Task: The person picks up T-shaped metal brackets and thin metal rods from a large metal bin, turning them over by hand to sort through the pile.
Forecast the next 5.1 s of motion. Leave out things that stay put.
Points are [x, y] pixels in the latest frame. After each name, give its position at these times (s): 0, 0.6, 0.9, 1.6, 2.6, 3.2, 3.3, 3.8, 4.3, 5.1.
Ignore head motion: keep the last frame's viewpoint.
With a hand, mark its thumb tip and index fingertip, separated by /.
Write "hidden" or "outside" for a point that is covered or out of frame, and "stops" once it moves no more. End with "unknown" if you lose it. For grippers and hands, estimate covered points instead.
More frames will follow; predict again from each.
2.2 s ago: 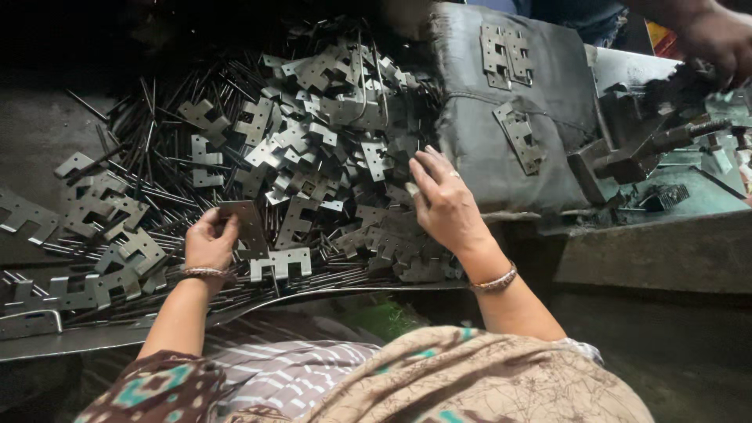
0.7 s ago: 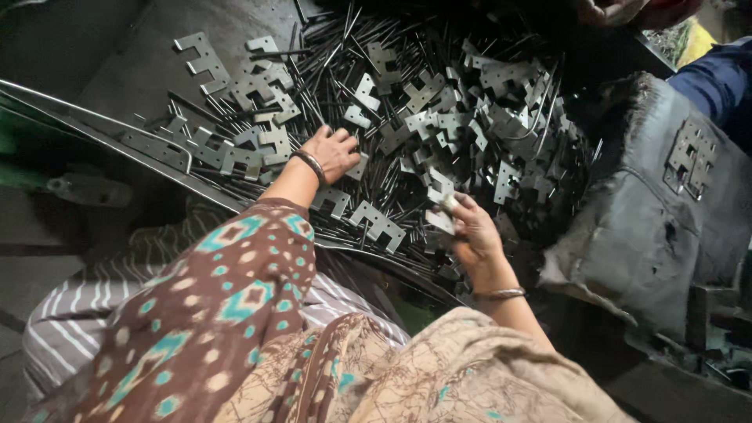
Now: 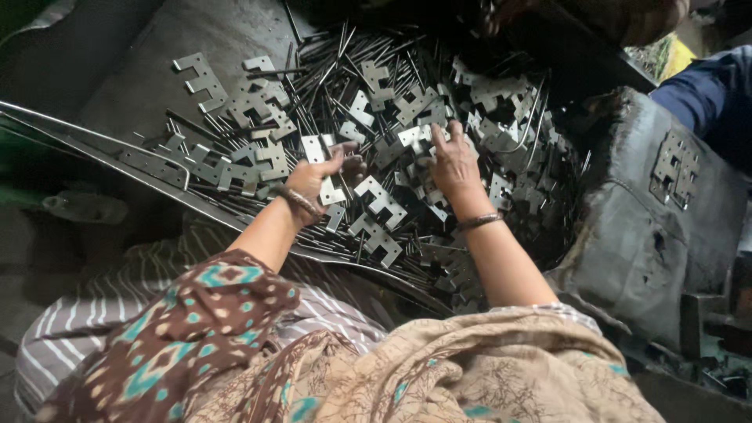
notched metal bracket: [322, 168] [335, 183] [329, 186] [377, 214] [650, 211] [642, 222] [642, 222] hidden hidden hidden
notched metal bracket: [432, 188] [428, 192] [458, 190] [393, 195] [650, 206] [646, 221] [646, 221] hidden hidden hidden
notched metal bracket: [381, 201] [381, 201] [381, 201] hidden [381, 185] [322, 126] [331, 132] [322, 138] [316, 143] [349, 223]
notched metal bracket: hidden hidden hidden hidden hidden [433, 172] [437, 192] [451, 223] [442, 203] [353, 225]
left hand: [342, 149]/[357, 148] [355, 187]/[365, 162] [351, 191]/[362, 166] [358, 171]/[396, 180] [384, 191]/[372, 174] [314, 151]/[313, 103] [332, 158]/[334, 108] [311, 165]/[314, 153] [333, 149]/[333, 134] [350, 169]/[380, 198]
right hand: [428, 159]/[433, 124] [461, 181]/[468, 167] [485, 183]/[488, 176] [409, 222]/[412, 208] [622, 223]/[633, 204] [446, 213]/[439, 191] [451, 218]/[443, 195] [459, 226]/[459, 214] [448, 201]/[449, 192] [365, 238]/[356, 202]

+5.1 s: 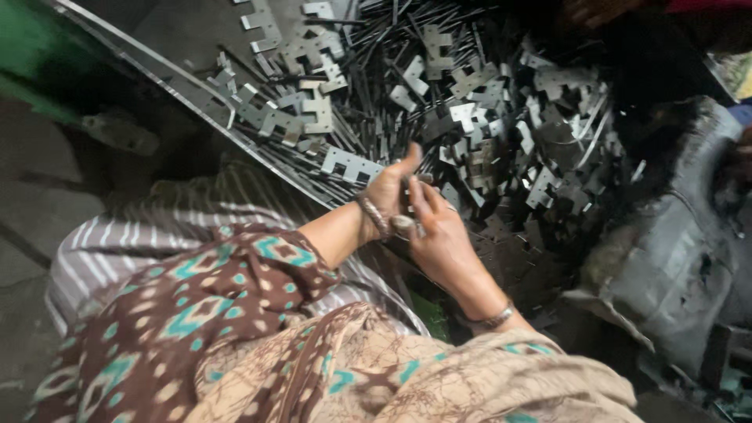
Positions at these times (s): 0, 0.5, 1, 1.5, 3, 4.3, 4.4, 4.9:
notched metal bracket: [407, 195] [735, 205] [703, 255] [703, 255] hidden hidden hidden hidden
notched metal bracket: [411, 197] [738, 208] [707, 257] [707, 257] hidden hidden hidden hidden
notched metal bracket: [351, 166] [388, 164] [426, 162] hidden [456, 192] [712, 255] stops
notched metal bracket: hidden hidden hidden [486, 171] [460, 192] [716, 256] stops
notched metal bracket: [422, 213] [422, 213] [422, 213] [422, 213] hidden [387, 100] [396, 109] [386, 180]
notched metal bracket: hidden hidden hidden hidden hidden [563, 175] [554, 179] [453, 208]
left hand: [416, 140]/[438, 177] [369, 164]/[366, 144] [417, 175]/[420, 152] [379, 174]/[382, 163] [435, 142]/[462, 167] [384, 128]/[408, 80] [396, 137]/[415, 116] [368, 180]/[374, 170]
right hand: [417, 214]/[418, 175] [699, 231]/[730, 207] [515, 186]/[529, 148] [500, 173]/[498, 147] [449, 220]/[463, 175] [545, 202]/[545, 181] [556, 197]/[555, 186] [466, 224]/[464, 205]

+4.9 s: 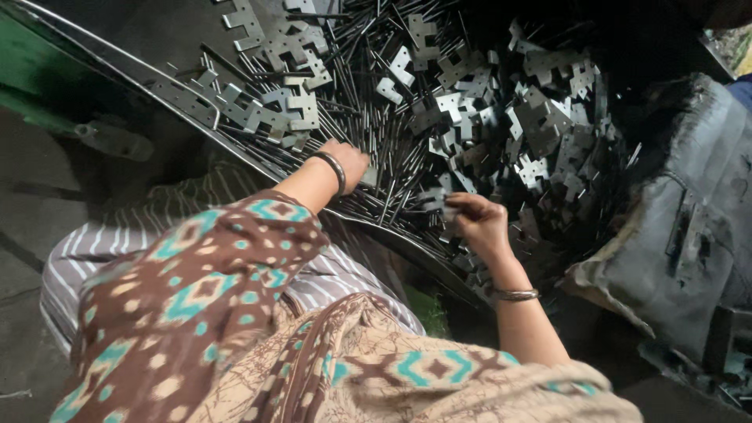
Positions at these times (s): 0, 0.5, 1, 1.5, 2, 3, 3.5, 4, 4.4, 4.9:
notched metal bracket: [369, 176] [381, 164] [395, 150] [409, 158] [482, 184] [703, 246] hidden hidden hidden hidden
notched metal bracket: [437, 200] [474, 207] [498, 195] [414, 176] [483, 190] [704, 251] hidden hidden hidden hidden
notched metal bracket: hidden hidden hidden hidden hidden [299, 111] [338, 58] [365, 174] [377, 146] [409, 171]
notched metal bracket: hidden hidden hidden hidden hidden [477, 157] [457, 153] [459, 185] [428, 197] [415, 174]
left hand: [352, 177]/[357, 168] [353, 185]/[366, 176] [396, 158]/[399, 157] [432, 151]/[437, 178] [319, 158]/[299, 116] [320, 164]/[322, 144] [339, 65]/[346, 38] [359, 166]/[354, 166] [363, 167]/[376, 153] [396, 145]/[437, 169]
right hand: [452, 215]/[448, 196] [497, 194]/[500, 190] [514, 181]/[510, 173] [421, 198]/[421, 153] [497, 204]/[493, 168] [469, 189]/[465, 170] [470, 192]/[469, 182] [481, 216]/[479, 186] [432, 218]/[430, 188] [428, 210]/[403, 185]

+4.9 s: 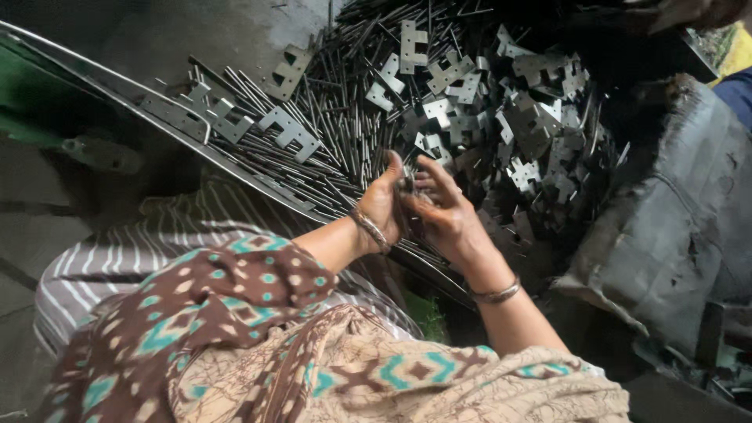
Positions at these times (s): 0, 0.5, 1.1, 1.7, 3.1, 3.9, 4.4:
notched metal bracket: [407, 182] [445, 192] [470, 174] hidden outside hidden hidden
notched metal bracket: [412, 186] [445, 198] [470, 178] hidden outside hidden hidden
notched metal bracket: [289, 132] [289, 132] [442, 170] [380, 178] [403, 187] outside [698, 262]
notched metal bracket: hidden hidden hidden [428, 218] [431, 190] outside [701, 253]
notched metal bracket: hidden hidden hidden hidden hidden [408, 208] [411, 159]
left hand: [393, 154]/[435, 177] [366, 148]/[339, 124] [448, 201]/[437, 166] [397, 150]/[406, 155] [397, 161]/[426, 165] [389, 204]/[401, 190] [406, 159]/[404, 161]
right hand: [426, 219]/[401, 195] [453, 211]/[449, 176] [460, 203]/[477, 165] [473, 231]/[448, 209] [438, 203]/[450, 166] [735, 250]/outside [449, 207]/[460, 187]

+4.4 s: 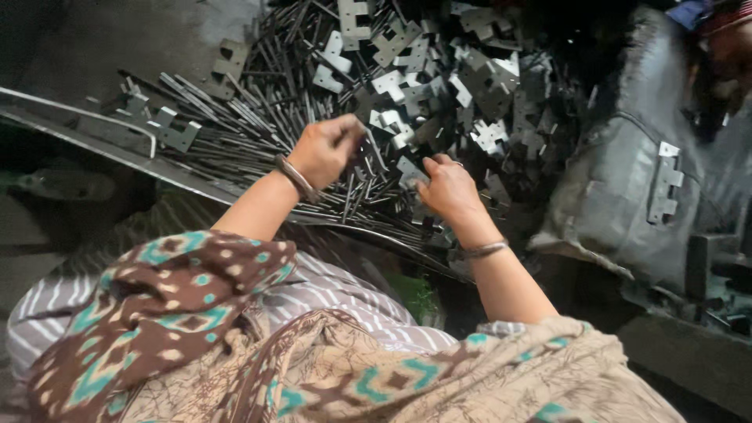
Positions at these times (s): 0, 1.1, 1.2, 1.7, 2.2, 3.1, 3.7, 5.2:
notched metal bracket: [367, 139] [322, 182] [320, 172] [295, 147] [301, 158] [301, 145] [473, 147] [626, 194]
notched metal bracket: [411, 174] [337, 201] [336, 202] [351, 123] [360, 122] [320, 146] [476, 152] [629, 196]
notched metal bracket: [176, 129] [176, 129] [176, 129] [176, 129] [176, 129] [176, 129] hidden [299, 167]
left hand: [360, 140]/[360, 142] [307, 190]/[314, 177] [307, 180]/[310, 167] [311, 128]/[330, 131] [324, 127]/[342, 135] [326, 116]/[356, 141] [243, 103]/[232, 97] [316, 151]/[295, 151]
right hand: [417, 182]/[425, 159] [365, 204]/[338, 191] [365, 203]/[336, 190] [351, 129]/[353, 101] [370, 117]/[365, 96] [341, 178]/[324, 144] [487, 177]/[485, 144] [363, 114]/[372, 76]

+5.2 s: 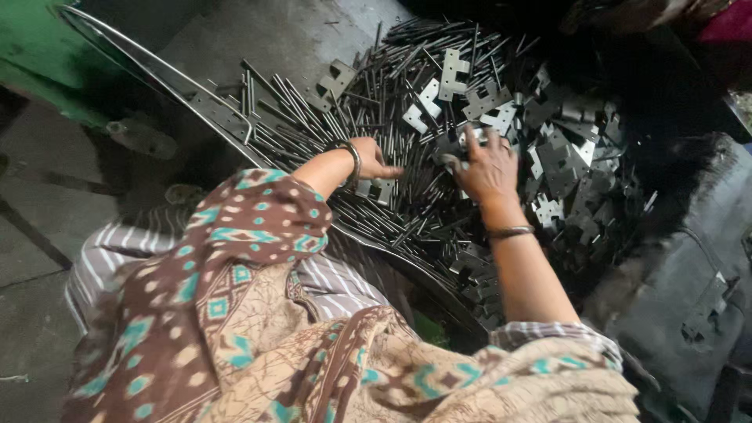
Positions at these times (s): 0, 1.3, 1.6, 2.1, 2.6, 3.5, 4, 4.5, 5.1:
notched metal bracket: [376, 188] hidden [411, 168] [383, 160] [439, 175] [530, 224] [751, 302] [729, 316] hidden
notched metal bracket: [452, 150] [466, 223] [492, 215] [495, 199] [445, 177] [531, 229] outside [731, 319] hidden
notched metal bracket: hidden hidden hidden hidden hidden hidden hidden [408, 111] [382, 188]
notched metal bracket: hidden hidden hidden hidden hidden hidden hidden [478, 177] [482, 231]
left hand: [396, 179]/[374, 173] [395, 216]/[398, 207] [409, 186]/[412, 176] [403, 143]/[410, 140] [458, 191]/[456, 193] [350, 94]/[349, 71] [390, 194]/[404, 182] [393, 144]/[391, 109] [369, 184]/[366, 181]
right hand: [451, 160]/[470, 130] [478, 233]/[482, 220] [493, 233]/[494, 212] [495, 223]/[506, 195] [455, 210]/[466, 179] [546, 244]/[536, 216] [730, 328]/outside [476, 209]/[467, 185] [489, 235]/[486, 222]

